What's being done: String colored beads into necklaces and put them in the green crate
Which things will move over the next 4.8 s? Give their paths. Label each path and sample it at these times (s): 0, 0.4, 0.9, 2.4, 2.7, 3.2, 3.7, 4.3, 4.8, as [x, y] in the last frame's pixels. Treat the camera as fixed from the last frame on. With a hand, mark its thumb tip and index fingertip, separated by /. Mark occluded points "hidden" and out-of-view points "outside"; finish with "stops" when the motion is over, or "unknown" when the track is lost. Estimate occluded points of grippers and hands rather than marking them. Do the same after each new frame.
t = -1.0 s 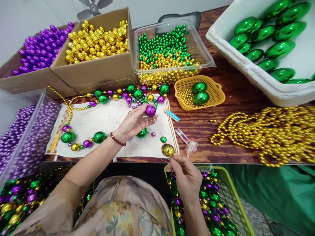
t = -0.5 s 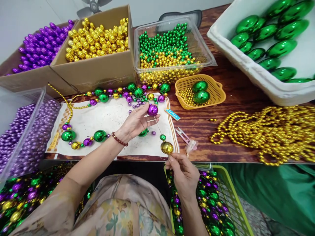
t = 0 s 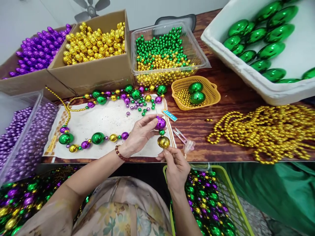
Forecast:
partly strung multicolor bead necklace: [98, 138] [98, 138] [117, 136] [99, 137] [99, 138] [99, 137] [98, 137] [129, 136] [147, 134]
medium shiny purple bead: [160, 123] [167, 126] [166, 135] [165, 124] [164, 125] [162, 122] [160, 129] [167, 128] [167, 128]
small gold bead: hidden hidden hidden [158, 107] [158, 107] [161, 112] [162, 124] [168, 129] [172, 132]
long beading needle: [162, 136] [168, 134] [166, 124] [168, 127] [168, 128] [165, 126] [163, 113] [174, 110] [194, 117]
left hand: [159, 117]/[162, 115] [169, 124]/[170, 120] [158, 68]/[161, 65] [159, 103]/[160, 102] [159, 103]/[161, 103] [162, 111]/[161, 104] [169, 101]/[166, 105] [186, 85]/[185, 90] [209, 104]/[202, 93]
right hand: [165, 150]/[163, 152] [169, 149]/[168, 151] [178, 142]/[173, 145] [177, 147]/[175, 151] [179, 148]/[175, 153] [172, 143]/[170, 147] [176, 137]/[173, 139] [175, 130]/[172, 135] [180, 140]/[173, 136]

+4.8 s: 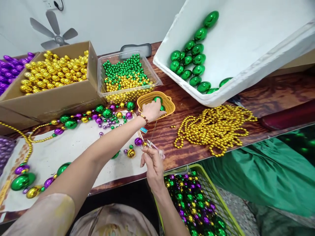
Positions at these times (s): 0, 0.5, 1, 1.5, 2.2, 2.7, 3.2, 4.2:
partly strung multicolor bead necklace: [115, 154] [98, 159] [95, 159] [96, 159] [80, 164] [82, 164] [85, 164] [94, 159]
large shiny green bead: [161, 108] [139, 111] [114, 115] [117, 115] [123, 134] [136, 144] [134, 145] [132, 143]
long beading needle: [154, 129] [140, 133] [129, 136] [128, 136] [131, 144] [133, 136] [130, 135] [128, 133]
left hand: [167, 114]/[161, 106] [141, 112]/[140, 102] [106, 104]/[113, 109] [111, 106]/[114, 109] [126, 135]/[127, 125] [117, 126]/[117, 127] [118, 118]/[122, 117] [117, 119]/[120, 118]
right hand: [146, 153]/[140, 150] [146, 153]/[143, 149] [136, 157]/[134, 154] [136, 158]/[133, 156] [133, 151]/[130, 151] [138, 153]/[138, 157] [138, 155]/[136, 157] [136, 155]/[135, 157]

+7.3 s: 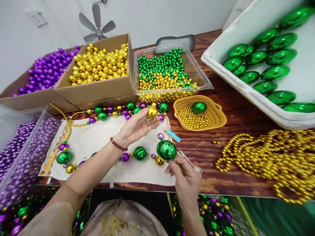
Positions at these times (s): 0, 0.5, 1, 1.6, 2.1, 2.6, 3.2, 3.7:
partly strung multicolor bead necklace: [125, 157] [125, 158] [125, 158] [97, 159] [97, 160] [97, 161] [141, 156] [141, 155]
large shiny green bead: [167, 150] [166, 151] [165, 152] [165, 150] [165, 149] [163, 143] [164, 148] [169, 143]
small lilac bead: [161, 136] [161, 138] [160, 138] [162, 137] [162, 136] [163, 130] [177, 143] [184, 138]
medium shiny gold bead: [153, 112] [154, 113] [154, 114] [160, 125] [161, 129] [164, 122] [185, 140] [195, 138]
long beading needle: [157, 128] [158, 129] [158, 130] [162, 139] [162, 138] [169, 140] [201, 133] [243, 130]
left hand: [150, 109]/[153, 109] [150, 110]/[153, 108] [152, 112]/[154, 109] [160, 125]/[162, 118] [160, 129]/[161, 121] [166, 115]/[168, 117] [196, 138]/[195, 141] [212, 138]/[200, 140]
right hand: [170, 160]/[169, 164] [169, 161]/[169, 165] [167, 161]/[167, 166] [168, 159]/[166, 162] [168, 158]/[166, 162] [167, 152]/[165, 154] [207, 125]/[208, 133] [225, 125]/[222, 133]

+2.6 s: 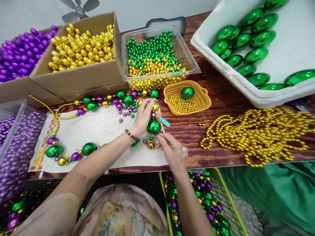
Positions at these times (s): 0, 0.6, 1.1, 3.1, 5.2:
partly strung multicolor bead necklace: [89, 149] [134, 141] [133, 140] [102, 148] [86, 149]
medium shiny purple bead: hidden hidden [155, 135] [109, 130] [109, 130]
large shiny green bead: [154, 127] [155, 132] [159, 126] [93, 132] [105, 133]
small lilac bead: [154, 115] [166, 126] [173, 120] hidden [93, 136]
medium shiny gold bead: [155, 107] [174, 123] [183, 119] [83, 128] [88, 129]
long beading needle: [160, 125] [189, 115] [224, 108] hidden [116, 97]
left hand: [156, 100]/[158, 102] [184, 120]/[183, 123] [197, 117]/[188, 121] [87, 128]/[91, 125] [35, 87]/[48, 92]
right hand: [158, 136]/[156, 137] [194, 107]/[194, 115] [210, 105]/[206, 113] unknown

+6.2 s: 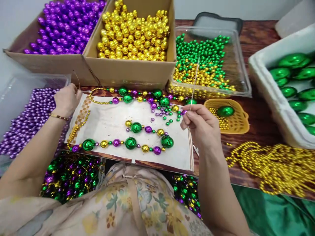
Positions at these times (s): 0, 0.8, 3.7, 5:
partly strung multicolor bead necklace: [130, 143] [128, 144] [133, 149] [135, 150]
medium shiny gold bead: [128, 123] [128, 123] [137, 126] [131, 125]
long beading needle: [194, 85] [194, 94] hidden [206, 117]
left hand: [80, 92]/[76, 92] [88, 135]/[84, 130] [141, 123]/[141, 125] [126, 127]/[126, 123]

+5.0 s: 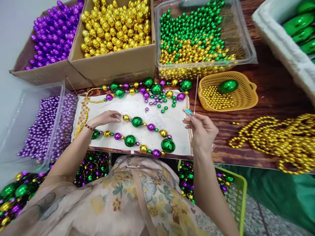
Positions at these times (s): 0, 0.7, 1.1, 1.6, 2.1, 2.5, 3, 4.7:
long beading needle: [196, 96] [183, 102] [166, 113] [168, 119] [167, 123] [166, 120] [166, 121] [169, 121]
left hand: [121, 120]/[122, 117] [132, 114]/[135, 113] [125, 111]/[125, 113] [161, 104]/[162, 106] [166, 96]/[167, 99] [113, 95]/[115, 95] [111, 100]/[109, 95] unknown
right hand: [192, 116]/[193, 115] [180, 120]/[181, 118] [170, 121]/[169, 120] [171, 124]/[169, 124] [172, 125]/[169, 125] [171, 125]/[170, 124] stops

